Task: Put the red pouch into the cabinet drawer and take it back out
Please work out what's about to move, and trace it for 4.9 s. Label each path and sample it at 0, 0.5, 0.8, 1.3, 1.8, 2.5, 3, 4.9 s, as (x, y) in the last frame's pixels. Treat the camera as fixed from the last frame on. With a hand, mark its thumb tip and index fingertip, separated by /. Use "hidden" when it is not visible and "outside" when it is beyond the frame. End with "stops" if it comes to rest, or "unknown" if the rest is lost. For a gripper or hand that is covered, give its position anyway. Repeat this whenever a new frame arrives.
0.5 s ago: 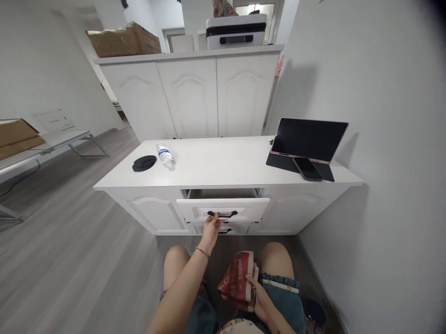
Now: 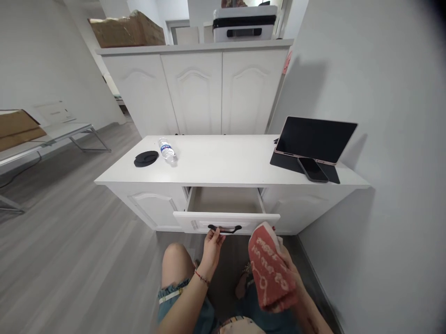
red cloth pouch: (252, 251) (272, 212) (232, 209) (207, 223) (207, 203) (224, 195) hidden (225, 207)
white drawer with black handle: (225, 224) (225, 243) (227, 247) stops
left hand: (220, 229)/(217, 233) (218, 248)/(218, 251) (218, 253)/(217, 256) (218, 255)/(217, 259) (217, 255)/(218, 259) (218, 255)/(218, 262) stops

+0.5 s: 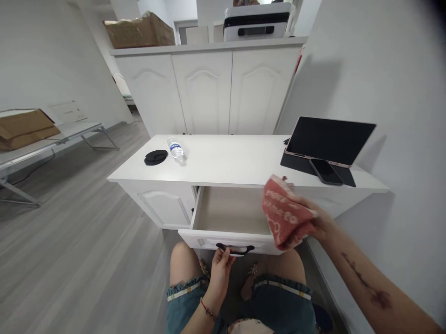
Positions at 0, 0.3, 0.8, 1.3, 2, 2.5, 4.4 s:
red cloth pouch: (286, 213) (243, 209) (216, 222) (214, 202) (232, 195) hidden (233, 207)
left hand: (228, 249)/(227, 251) (228, 253)/(227, 256) (228, 256)/(227, 259) (227, 256)/(227, 259) (229, 255)/(227, 262) stops
right hand: (286, 199)/(278, 201) (237, 207)/(231, 198) (218, 240)/(214, 238) (218, 211)/(211, 210) (235, 200)/(229, 194) unknown

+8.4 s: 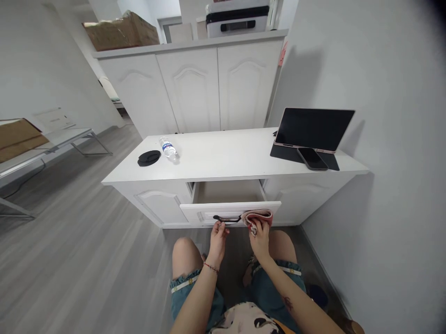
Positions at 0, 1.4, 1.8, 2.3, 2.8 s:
red cloth pouch: (256, 218) (238, 229) (214, 228) (195, 229) (198, 222)
left hand: (224, 223)/(222, 223) (224, 224)/(222, 225) (210, 231)/(212, 235) (206, 246)/(207, 255) (213, 244)/(214, 246)
right hand: (252, 227)/(251, 218) (231, 226)/(233, 228) (218, 225)/(221, 224) (201, 223)/(203, 222) (208, 216)/(206, 214)

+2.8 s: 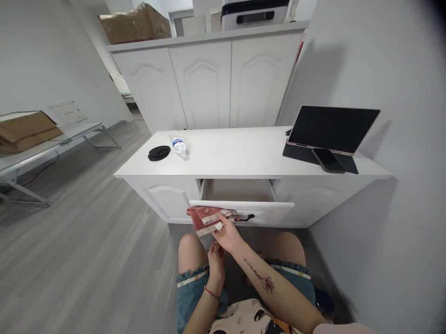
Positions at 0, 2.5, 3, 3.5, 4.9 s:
red cloth pouch: (208, 219) hidden (269, 228) (265, 232) (247, 255)
white drawer with black handle: (239, 212) (239, 212) (239, 212) (239, 210) (236, 191)
left hand: (221, 241)/(221, 244) (236, 217)/(234, 221) (236, 217)/(234, 220) (236, 217)/(234, 219) (236, 193)/(231, 199)

